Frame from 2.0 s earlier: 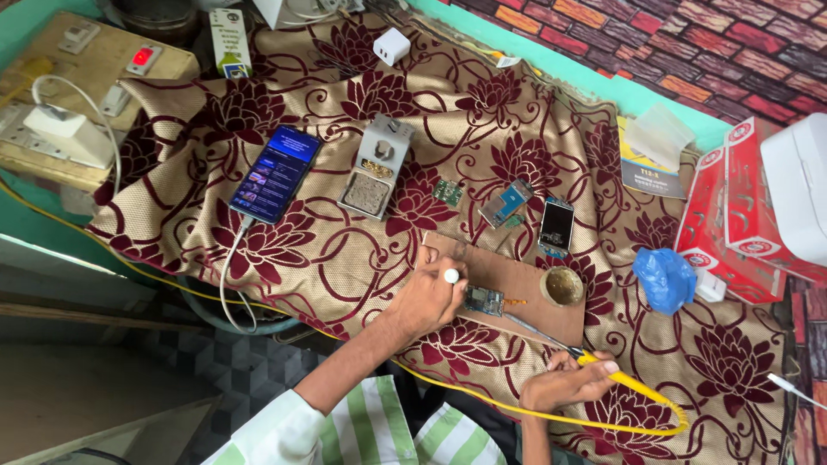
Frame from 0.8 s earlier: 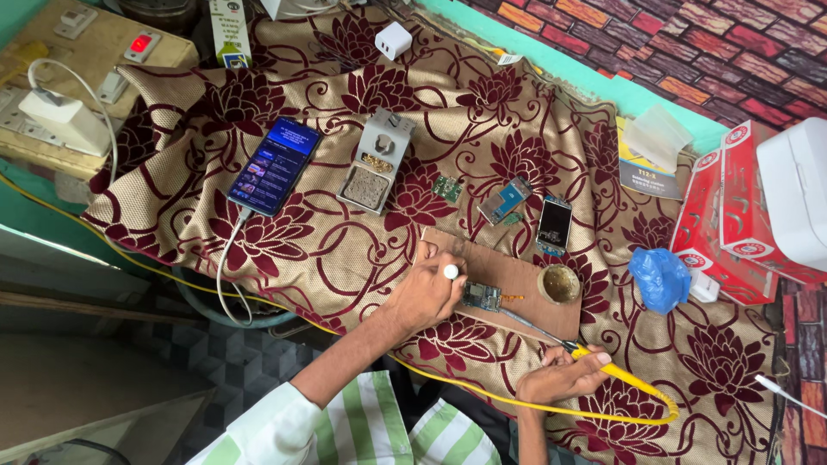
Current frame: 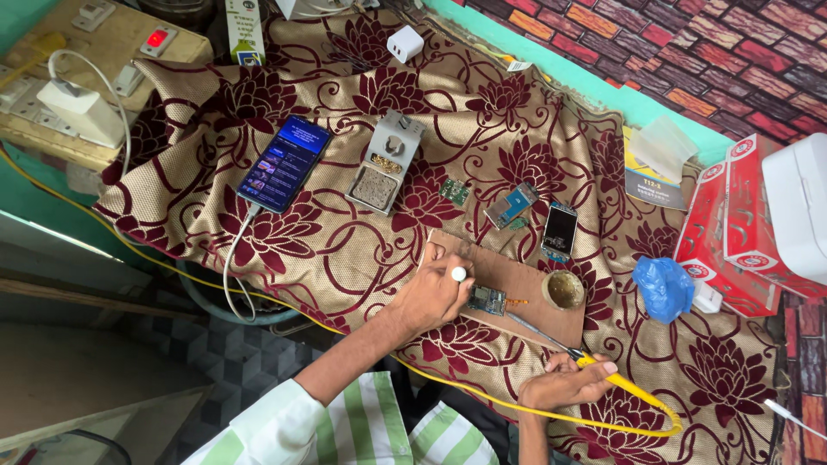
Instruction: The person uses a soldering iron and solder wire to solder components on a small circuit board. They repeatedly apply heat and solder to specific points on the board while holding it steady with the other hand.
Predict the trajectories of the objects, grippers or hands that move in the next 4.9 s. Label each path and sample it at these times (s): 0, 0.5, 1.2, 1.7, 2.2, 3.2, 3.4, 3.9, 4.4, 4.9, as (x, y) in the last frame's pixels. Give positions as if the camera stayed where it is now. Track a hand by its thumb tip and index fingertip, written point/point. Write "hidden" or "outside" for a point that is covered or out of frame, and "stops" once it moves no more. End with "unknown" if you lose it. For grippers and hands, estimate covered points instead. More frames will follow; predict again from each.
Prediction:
yellow soldering iron: (589, 363) (586, 359) (587, 358) (585, 360) (585, 359) (598, 347) (596, 358) (591, 355) stops
right hand: (616, 367)/(593, 357) (608, 361)/(589, 353) (612, 361)/(590, 355) (610, 360)/(588, 355) (610, 361)/(589, 355) (609, 340)/(599, 343) (629, 365)/(600, 354) (618, 358)/(592, 351) stops

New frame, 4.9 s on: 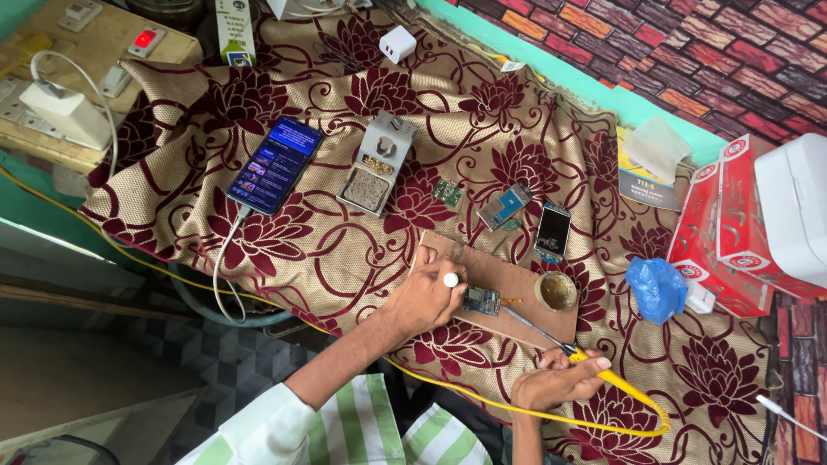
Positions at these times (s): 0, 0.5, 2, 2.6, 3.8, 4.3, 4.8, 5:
yellow soldering iron: (583, 360) (580, 357) (576, 353) (582, 356) (572, 380) (580, 374) stops
right hand: (611, 361)/(586, 355) (607, 356)/(583, 353) (597, 353)/(581, 352) (607, 356)/(583, 351) (595, 389)/(581, 380) (611, 382)/(583, 372) stops

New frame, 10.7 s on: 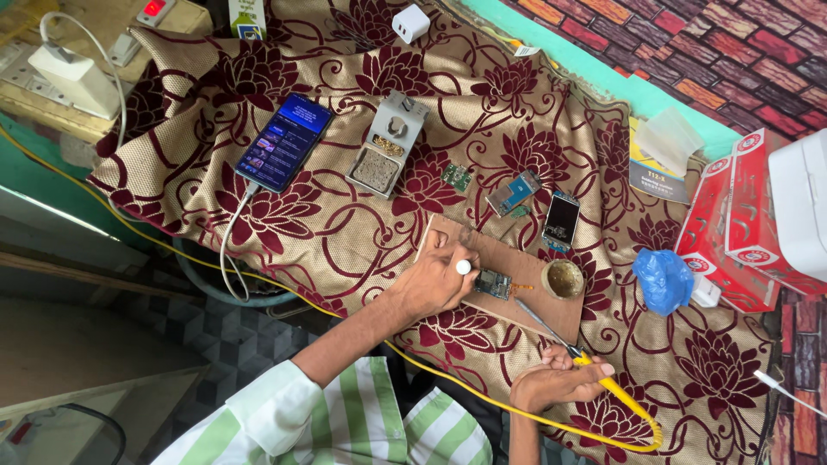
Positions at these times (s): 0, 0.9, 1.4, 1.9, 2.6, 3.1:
yellow soldering iron: (587, 364) (588, 362) (587, 356) (583, 377) (567, 352) (554, 359)
small screwdriver with white cap: (464, 267) (469, 265) (471, 263) (468, 261) (460, 252) (455, 247)
small circuit board with metal shields: (492, 283) (496, 289) (493, 302) (499, 296) (488, 291) (485, 287)
left hand: (472, 272)/(466, 264) (479, 270)/(475, 265) (480, 263)/(482, 266) (476, 267)/(479, 264) (468, 260)/(466, 263) (466, 256)/(464, 259)
right hand: (614, 370)/(588, 361) (613, 367)/(587, 357) (605, 367)/(587, 346) (579, 377)/(595, 371) (573, 362)/(575, 346) (553, 365)/(565, 355)

